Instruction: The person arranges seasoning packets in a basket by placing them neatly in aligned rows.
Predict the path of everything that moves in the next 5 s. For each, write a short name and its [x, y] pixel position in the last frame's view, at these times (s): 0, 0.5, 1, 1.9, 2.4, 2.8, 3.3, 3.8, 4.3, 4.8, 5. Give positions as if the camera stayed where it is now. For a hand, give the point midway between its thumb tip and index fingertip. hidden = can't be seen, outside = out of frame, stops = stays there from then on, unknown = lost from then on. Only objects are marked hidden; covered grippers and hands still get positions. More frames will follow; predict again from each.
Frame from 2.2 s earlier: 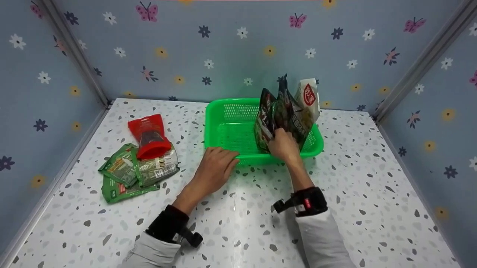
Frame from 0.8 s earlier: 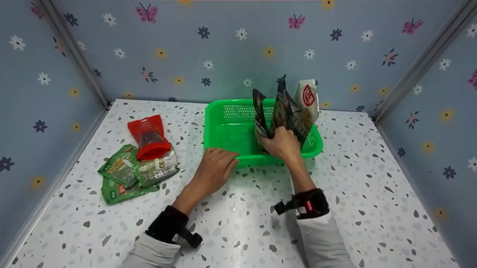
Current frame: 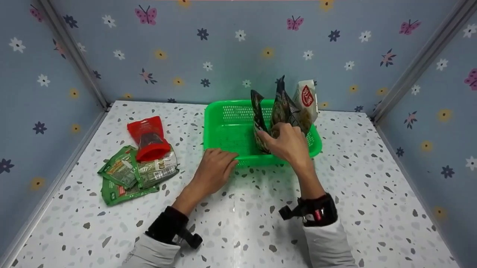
red stand-up pouch with clear window: [149, 138] [149, 138] [149, 138] [149, 138] [149, 138] [151, 131] [153, 131] [161, 129] [162, 114] [194, 94] [214, 96]
left hand: [234, 155] [234, 155] [234, 155] [228, 149] [168, 124] [150, 132] [150, 137] [151, 137] [152, 125] [176, 112] [191, 114]
right hand: [261, 130] [258, 128] [240, 156] [241, 155] [241, 155] [241, 155] [241, 155] [241, 155] [241, 155] [245, 145] [255, 136]

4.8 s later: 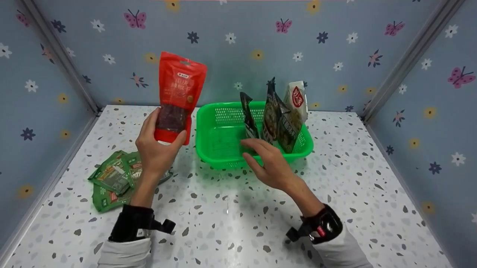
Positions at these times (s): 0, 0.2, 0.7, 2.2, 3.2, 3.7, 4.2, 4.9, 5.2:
red stand-up pouch with clear window: [178, 97] [195, 99] [247, 122] [284, 120] [279, 119] [231, 121] [223, 116] [235, 108] [238, 107]
left hand: [167, 115] [182, 117] [223, 141] [217, 140] [222, 160] stops
right hand: [237, 146] [246, 138] [265, 123] [299, 109] [290, 114] [230, 122] [220, 111] [233, 103] [235, 103]

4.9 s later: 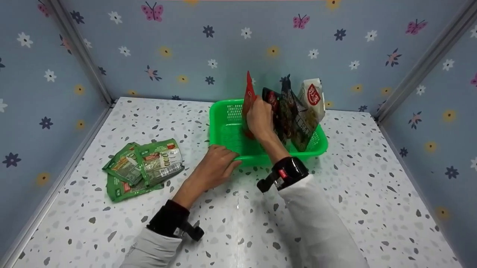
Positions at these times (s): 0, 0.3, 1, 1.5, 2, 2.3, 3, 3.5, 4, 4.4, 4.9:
left hand: [236, 158] [236, 157] [236, 157] [236, 157] [236, 157] [236, 157] [236, 156] [235, 156] [237, 154] [230, 146] [195, 131]
right hand: [246, 99] [248, 99] [249, 97] [252, 84] [252, 76] [251, 76] [243, 125] [245, 152] stops

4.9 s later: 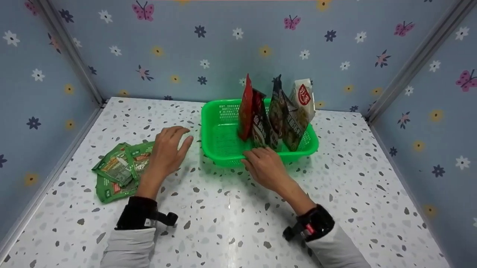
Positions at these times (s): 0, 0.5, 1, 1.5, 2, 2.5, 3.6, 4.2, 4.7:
green and brown soup mix packet: [141, 157] [141, 157] [155, 161] [157, 160] [159, 155] [160, 137] [226, 163] [231, 165] [248, 149]
left hand: [186, 131] [143, 132] [141, 143] [145, 140] [149, 134] [153, 121] [220, 147] [224, 149] [232, 146]
right hand: [237, 154] [236, 154] [236, 154] [237, 154] [236, 155] [237, 155] [236, 154] [237, 157] [255, 146]

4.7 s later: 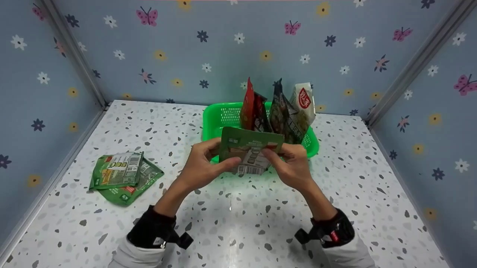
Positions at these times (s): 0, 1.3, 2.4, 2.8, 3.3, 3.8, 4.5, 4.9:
green and brown soup mix packet: [250, 150] [250, 146] [248, 137] [251, 137] [254, 135] [269, 126] [288, 120] [276, 123]
left hand: [234, 148] [243, 153] [227, 137] [231, 139] [232, 139] [234, 143] [229, 159] [233, 161]
right hand: [256, 148] [263, 138] [237, 139] [238, 143] [246, 142] [268, 133] [290, 116] [273, 125]

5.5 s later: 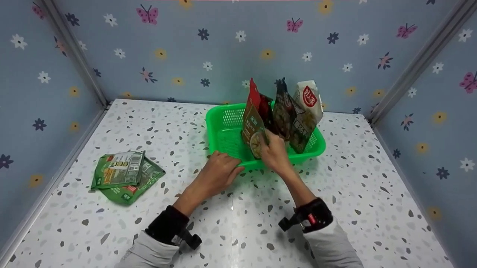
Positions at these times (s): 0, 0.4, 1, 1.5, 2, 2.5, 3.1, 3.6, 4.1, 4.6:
right hand: [251, 131] [248, 136] [252, 141] [251, 142] [248, 142] [252, 141] [252, 144] [249, 158] [246, 161] [246, 161]

